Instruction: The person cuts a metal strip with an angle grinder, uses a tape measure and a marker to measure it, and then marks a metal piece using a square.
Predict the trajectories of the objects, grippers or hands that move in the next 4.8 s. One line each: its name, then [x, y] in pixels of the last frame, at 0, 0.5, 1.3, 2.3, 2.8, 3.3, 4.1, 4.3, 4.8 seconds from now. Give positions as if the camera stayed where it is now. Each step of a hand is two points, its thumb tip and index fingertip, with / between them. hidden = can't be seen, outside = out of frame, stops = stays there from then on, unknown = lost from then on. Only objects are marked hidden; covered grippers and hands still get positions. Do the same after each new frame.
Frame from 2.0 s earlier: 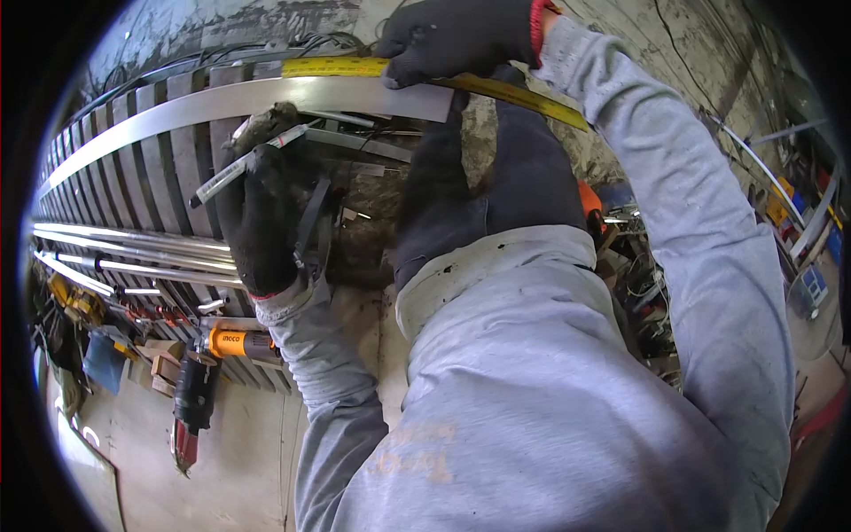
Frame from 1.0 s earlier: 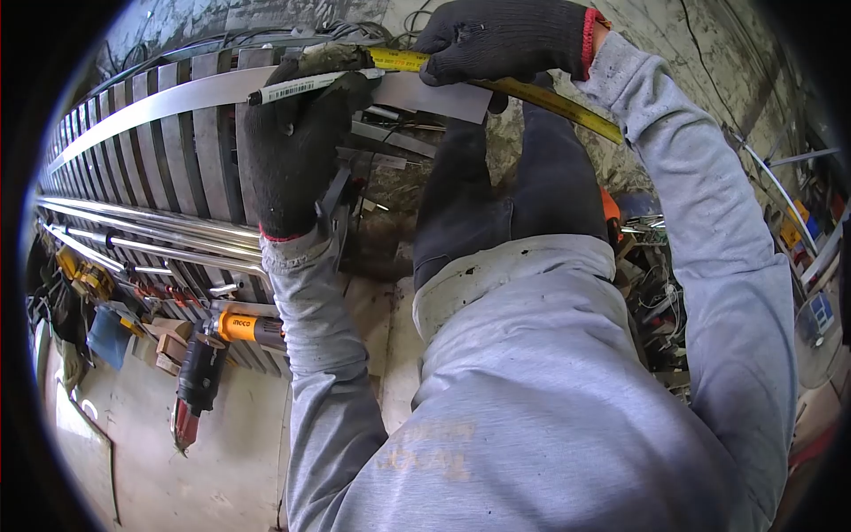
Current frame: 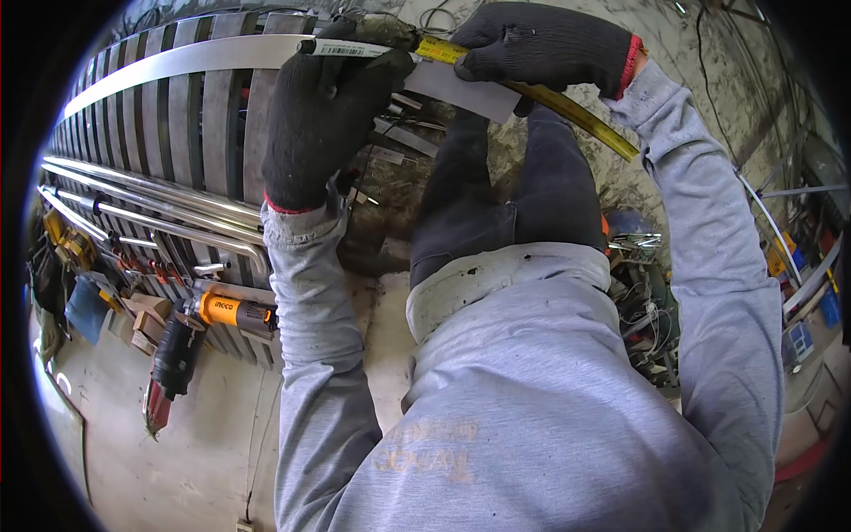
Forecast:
yellow ruler: [529, 90] [531, 90] [525, 87] [221, 146] stops
white marker pen: [354, 49] [359, 49] [326, 51] [206, 199] [386, 98] [312, 157] [299, 313] [275, 314] [287, 392]
metal try square: hidden hidden hidden [210, 290] [210, 290] [210, 290] [210, 290] [210, 290] [158, 335]
left hand: [401, 67]/[395, 51] [401, 63]/[397, 52] [369, 53]/[381, 41] [219, 196]/[243, 190] [435, 133]/[403, 122] [355, 184]/[365, 155] [286, 306]/[292, 297] [265, 320]/[269, 299] [280, 373]/[289, 368]
right hand: [458, 68]/[481, 66] [456, 70]/[496, 70] [461, 63]/[462, 56] unknown

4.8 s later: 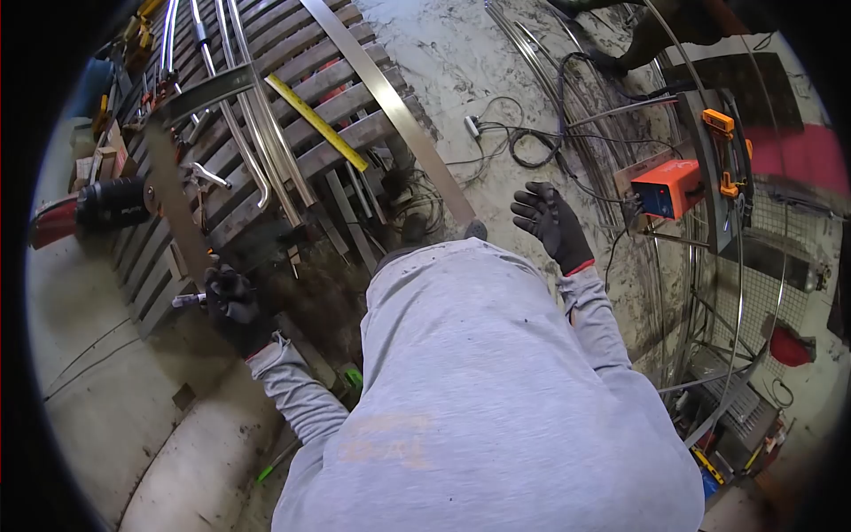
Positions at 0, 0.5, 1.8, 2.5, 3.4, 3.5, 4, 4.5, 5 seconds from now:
white marker pen: [199, 298] [335, 245] [317, 250] [317, 252] [316, 251] [309, 248] [380, 171] [405, 161] [409, 159]
metal try square: [165, 153] [449, 209] [437, 204] [435, 205] [434, 204] [432, 206] [434, 204] stops
left hand: [210, 279]/[220, 281] [357, 256]/[358, 265] [333, 249]/[341, 247] [334, 249]/[339, 249] [332, 249]/[338, 248] [326, 246]/[331, 245] [394, 168]/[401, 160] [424, 165]/[427, 161] [431, 163]/[430, 160]
right hand: [546, 188]/[529, 186] [495, 164]/[465, 188] [467, 191]/[451, 202] stops

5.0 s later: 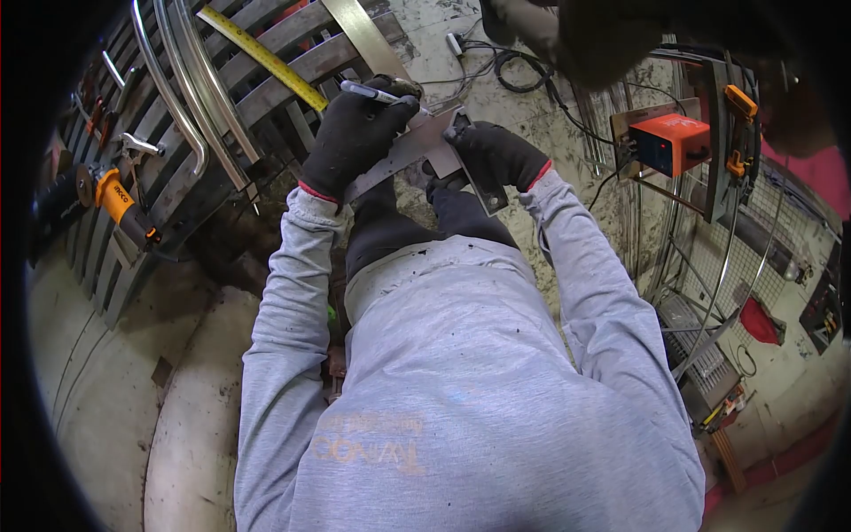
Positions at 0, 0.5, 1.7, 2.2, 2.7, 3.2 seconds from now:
white marker pen: [382, 96] [368, 104] [221, 347] [263, 222] [440, 149] [460, 118]
metal try square: [418, 144] [414, 145] [224, 7] stops
left hand: [412, 102]/[411, 95] [398, 113]/[395, 110] [210, 340]/[214, 321] [293, 213]/[290, 190] [449, 153]/[452, 156] [454, 164]/[454, 110]
right hand: [448, 133]/[437, 147] [447, 137]/[439, 150] [239, 13]/[235, 41] [280, 242]/[225, 217] [587, 65]/[586, 47] [529, 84]/[520, 70]

